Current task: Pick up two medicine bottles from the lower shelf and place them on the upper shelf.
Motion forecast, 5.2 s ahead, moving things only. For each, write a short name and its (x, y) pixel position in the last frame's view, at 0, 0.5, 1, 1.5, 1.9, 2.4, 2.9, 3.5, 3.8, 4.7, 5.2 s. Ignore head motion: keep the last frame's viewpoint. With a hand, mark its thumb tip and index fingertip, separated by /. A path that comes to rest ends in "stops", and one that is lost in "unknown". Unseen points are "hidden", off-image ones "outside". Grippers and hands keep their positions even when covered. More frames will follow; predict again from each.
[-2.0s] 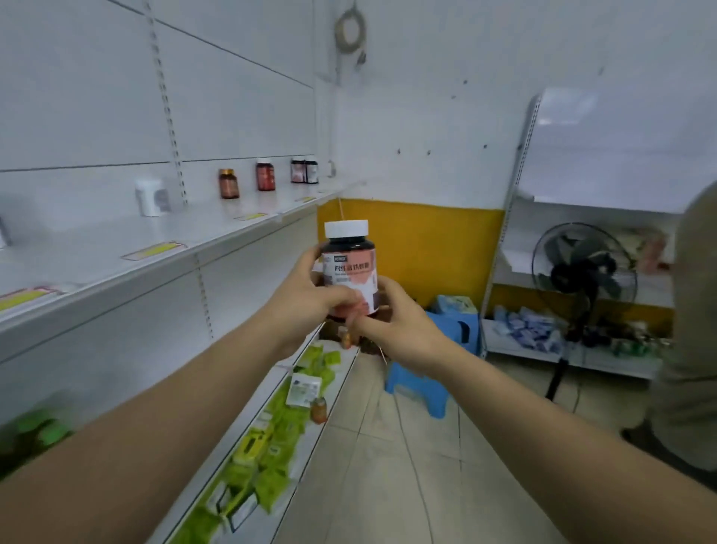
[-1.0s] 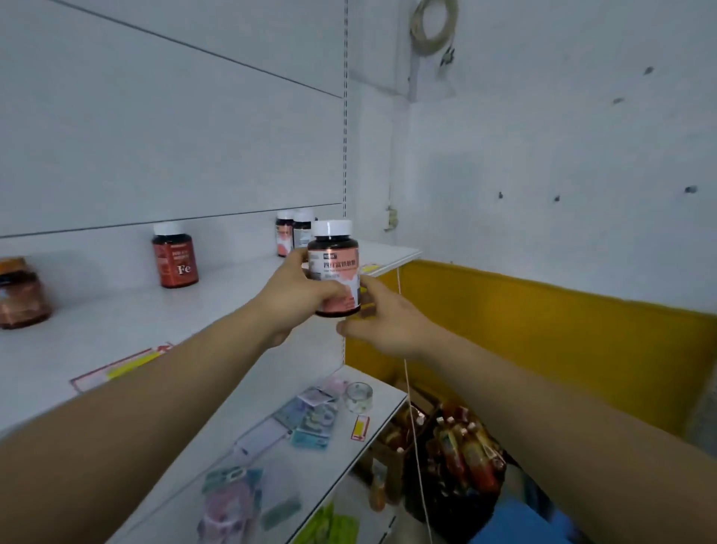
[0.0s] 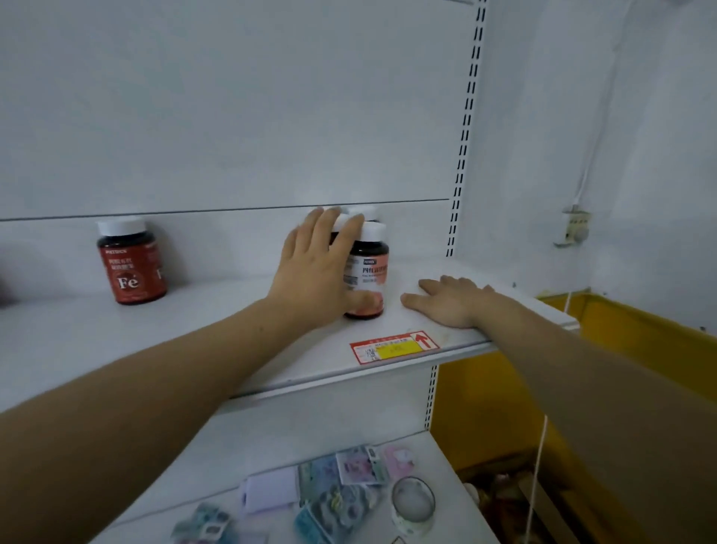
dark bottle with pink and white label: (366, 270) (372, 254) (366, 256) stops
left hand: (377, 292)/(356, 206) (382, 268)/(359, 206) (317, 261)/(290, 211) outside unknown
right hand: (401, 295)/(420, 280) (402, 296)/(420, 282) (362, 229)/(382, 205) outside unknown

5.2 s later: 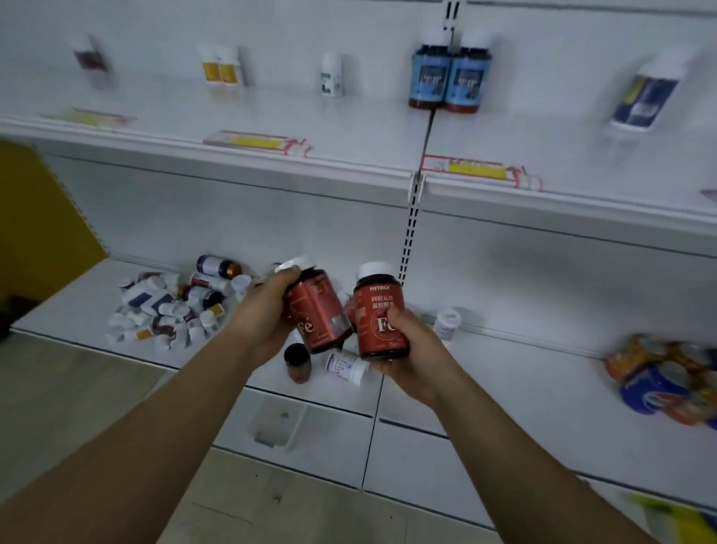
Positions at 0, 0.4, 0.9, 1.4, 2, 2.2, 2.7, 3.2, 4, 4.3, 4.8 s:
red Fe bottle with white cap: (315, 306) (298, 336) outside hidden hidden hidden hidden hidden hidden hidden hidden
red Fe bottle with white cap: (380, 312) (401, 345) hidden hidden hidden hidden hidden hidden hidden hidden hidden
left hand: (298, 268)/(312, 271) (305, 298)/(328, 294) outside unknown
right hand: (380, 311)/(367, 305) (395, 352)/(402, 300) unknown

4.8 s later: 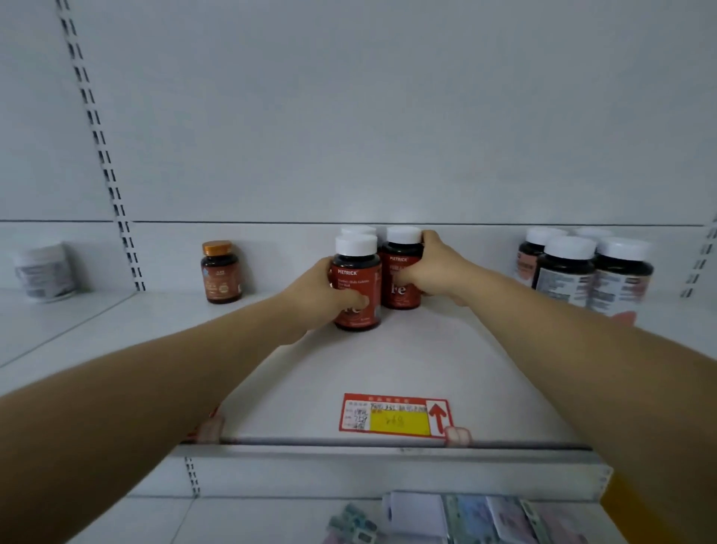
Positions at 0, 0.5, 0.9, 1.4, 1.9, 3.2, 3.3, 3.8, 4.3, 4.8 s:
left hand: (366, 304)/(364, 270) (339, 292)/(312, 251) outside unknown
right hand: (390, 279)/(410, 244) (388, 204)/(402, 172) outside unknown

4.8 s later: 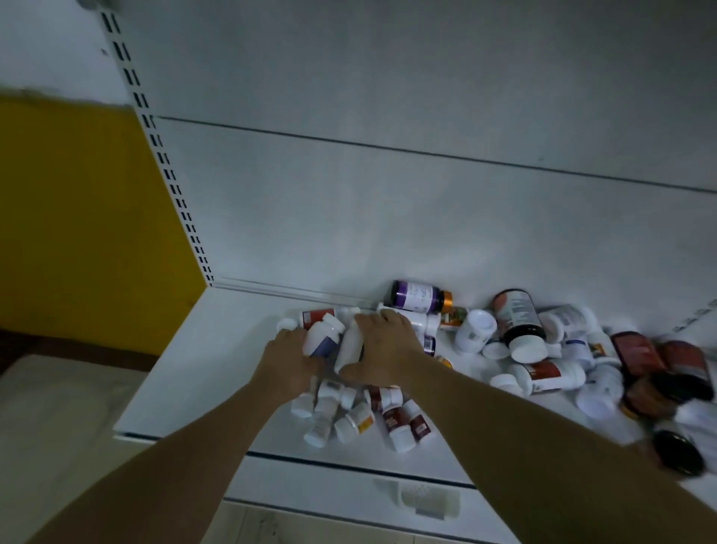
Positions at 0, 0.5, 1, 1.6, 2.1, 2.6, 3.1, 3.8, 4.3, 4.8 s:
white bottle with blue and gold label: (322, 339) (289, 298) hidden hidden hidden hidden outside outside outside outside
white bottle with blue and gold label: (351, 345) (416, 340) hidden hidden hidden hidden outside outside outside hidden
left hand: (320, 353)/(311, 344) (263, 303)/(315, 293) unknown
right hand: (339, 366)/(355, 311) (414, 396)/(407, 266) unknown

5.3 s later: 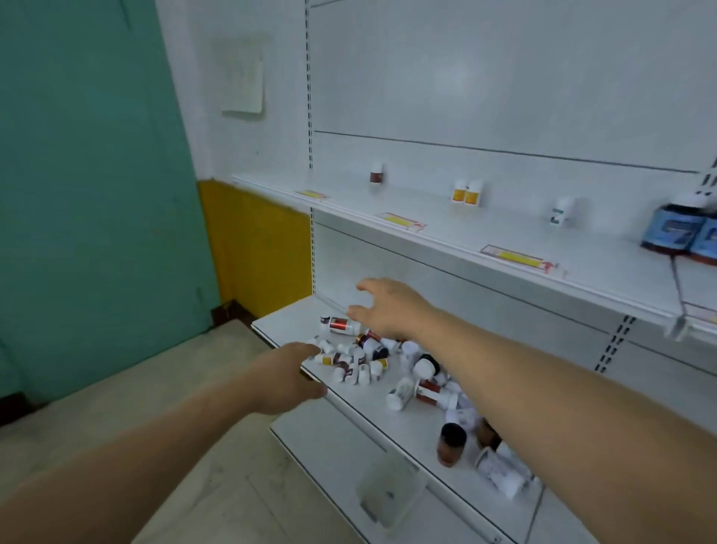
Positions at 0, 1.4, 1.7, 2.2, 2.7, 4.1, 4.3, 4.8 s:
white bottle with red label: (341, 325) (353, 325) (354, 314) (305, 291) (311, 281) outside outside outside
purple bottle with orange cap: hidden (371, 349) (372, 342) (341, 322) (364, 339) hidden hidden outside
left hand: (329, 383)/(321, 343) (343, 330)/(355, 311) (347, 318)/(350, 308) (301, 289)/(313, 290) (299, 260)/(325, 285) outside outside outside
right hand: (345, 307)/(357, 284) (367, 345)/(380, 341) (367, 337)/(380, 332) (338, 305)/(326, 304) (337, 301)/(356, 309) unknown

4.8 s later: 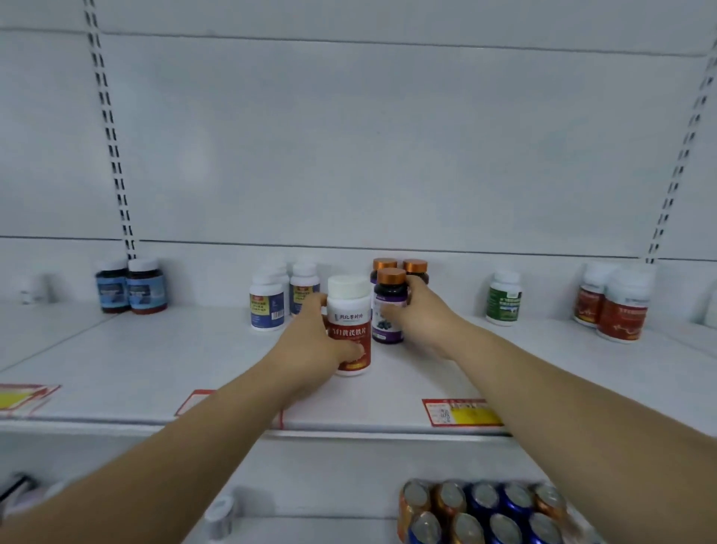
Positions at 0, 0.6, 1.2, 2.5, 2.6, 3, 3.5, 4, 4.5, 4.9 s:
white bottle with red label: (348, 325) (360, 324) (583, 322) (663, 307) (667, 308) (667, 306) (667, 306) hidden hidden hidden
left hand: (367, 346)/(344, 293) (372, 352)/(356, 294) (608, 358)/(563, 297) (664, 321)/(643, 261) (664, 321)/(646, 258) (637, 319)/(637, 261) (671, 328)/(625, 275) (452, 403)/(407, 343) outside outside
right hand: (377, 305)/(384, 287) (379, 307)/(401, 279) (613, 337)/(614, 319) outside/(695, 341) outside/(695, 341) outside/(695, 341) outside/(702, 304) (478, 277)/(474, 242) outside outside

